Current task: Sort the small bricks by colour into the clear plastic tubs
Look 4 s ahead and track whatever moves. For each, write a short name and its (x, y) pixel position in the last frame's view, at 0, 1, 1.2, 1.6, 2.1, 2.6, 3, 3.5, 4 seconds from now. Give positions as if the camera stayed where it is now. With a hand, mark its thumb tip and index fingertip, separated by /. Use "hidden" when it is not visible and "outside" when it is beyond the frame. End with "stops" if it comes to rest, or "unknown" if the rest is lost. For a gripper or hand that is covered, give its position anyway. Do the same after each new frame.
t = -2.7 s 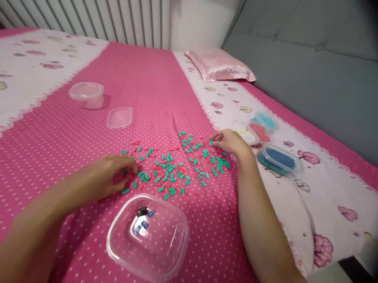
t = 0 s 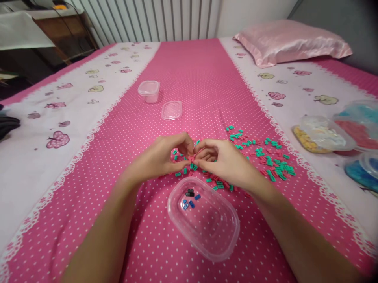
small clump of red bricks: (192, 159) (193, 166) (195, 166) (196, 165) (193, 166) (190, 171) (192, 194) (192, 201) (192, 200)
left hand: (191, 162)/(192, 157) (193, 170)/(196, 166) (195, 168)/(199, 166) (194, 167)/(200, 164) (194, 170)/(197, 166) (193, 179)/(194, 171) (198, 203)/(197, 198) (198, 211)/(199, 206) (198, 210)/(198, 205)
right hand: (193, 163)/(190, 157) (198, 169)/(194, 169) (199, 168)/(195, 169) (198, 166)/(194, 164) (194, 170)/(192, 171) (191, 172)/(192, 168) (210, 176)/(206, 176) (212, 174)/(213, 182) (211, 169)/(206, 174)

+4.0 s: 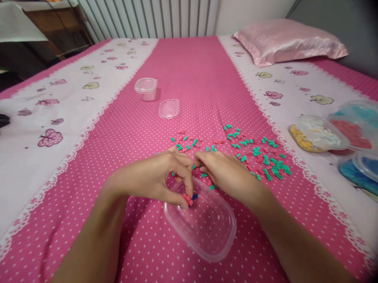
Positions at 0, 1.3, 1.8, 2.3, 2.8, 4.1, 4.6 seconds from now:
small clump of red bricks: (188, 200) (188, 185) (188, 184) (188, 187) (184, 190) (188, 205) (189, 198)
left hand: (195, 210)/(195, 205) (194, 193)/(190, 186) (192, 195)/(185, 184) (193, 197)/(182, 187) (186, 195)/(184, 191) (191, 214)/(191, 207) (189, 206)/(188, 200)
right hand: (208, 169)/(204, 173) (192, 189)/(193, 185) (189, 189)/(192, 188) (191, 186)/(197, 190) (214, 162)/(209, 164) (210, 217)/(207, 227) (201, 200)/(212, 211)

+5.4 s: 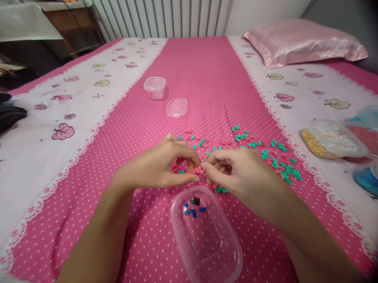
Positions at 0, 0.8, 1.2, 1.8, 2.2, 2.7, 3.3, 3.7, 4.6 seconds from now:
small clump of red bricks: (198, 170) (196, 171) (194, 173) (195, 171) (195, 168) (198, 162) (198, 161) (193, 157) (192, 157)
left hand: (200, 179)/(199, 174) (202, 180)/(191, 174) (203, 184)/(193, 174) (205, 179)/(191, 173) (206, 175)/(191, 170) (208, 168)/(191, 166) (211, 166)/(193, 164) (205, 160)/(193, 157) (209, 167)/(206, 147)
right hand: (205, 166)/(214, 181) (202, 167)/(198, 164) (202, 173)/(199, 169) (200, 172)/(197, 173) (203, 168)/(198, 171) (207, 163)/(201, 161) (205, 163)/(199, 166) (201, 160)/(197, 163) (204, 156)/(191, 154)

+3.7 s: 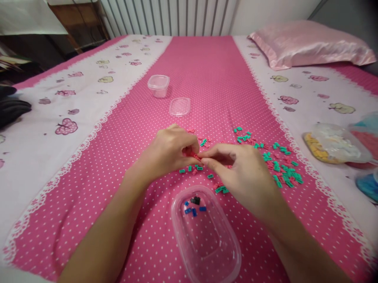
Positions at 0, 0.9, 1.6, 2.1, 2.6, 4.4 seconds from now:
left hand: (207, 160)/(195, 157) (211, 167)/(209, 147) (212, 169)/(202, 152) (214, 170)/(200, 151) (209, 153)/(195, 152) (141, 230)/(149, 221)
right hand: (204, 160)/(199, 163) (206, 156)/(194, 153) (205, 158)/(192, 154) (204, 154)/(194, 152) (204, 152)/(197, 149) (205, 231)/(191, 234)

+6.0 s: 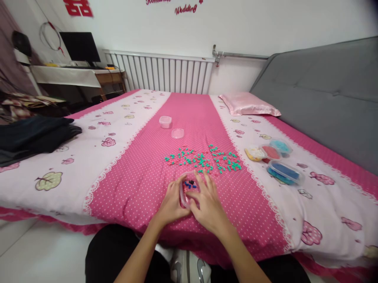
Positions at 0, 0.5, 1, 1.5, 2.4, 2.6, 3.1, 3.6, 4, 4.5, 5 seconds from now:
clear plastic tub with a few blue and black bricks: (190, 191) (189, 191) (184, 184) (188, 183) (191, 180) (190, 177) stops
small clump of red bricks: (185, 189) (185, 189) (185, 189) (185, 189) (185, 189) (185, 189) (191, 172) (184, 177) stops
left hand: (193, 206)/(187, 177) (190, 205)/(189, 184) (184, 199)/(174, 169) (191, 196)/(178, 169) (187, 191)/(182, 174) (187, 190)/(181, 174) (185, 181)/(185, 175) (183, 180)/(184, 178) stops
right hand: (192, 201)/(185, 197) (190, 199)/(183, 198) (219, 173)/(214, 167) (215, 175)/(209, 170) (212, 175)/(207, 174) (212, 176)/(208, 176) (188, 174)/(186, 174) (187, 179)/(186, 178) (191, 180)/(188, 181) (190, 178)/(186, 178) (189, 177)/(185, 178)

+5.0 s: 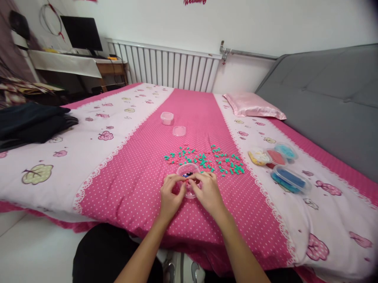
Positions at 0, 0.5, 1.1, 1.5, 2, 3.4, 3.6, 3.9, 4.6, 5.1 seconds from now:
small clump of red bricks: (187, 181) (187, 181) (189, 176) (193, 180) (192, 181) (191, 162) (186, 163) (190, 161) (197, 158) (202, 161)
left hand: (184, 182)/(186, 181) (184, 182)/(184, 181) (183, 180)/(184, 179) (185, 183)/(186, 182) (187, 184)/(188, 183) (188, 170)/(188, 170) (190, 172)/(189, 173) (193, 178)/(190, 182) (188, 170)/(187, 170) (187, 172)/(188, 173)
right hand: (190, 179)/(185, 180) (189, 180)/(183, 181) (202, 171)/(194, 162) (210, 171)/(204, 169) (211, 170)/(207, 165) (191, 164)/(188, 166) (193, 178)/(193, 175) unknown

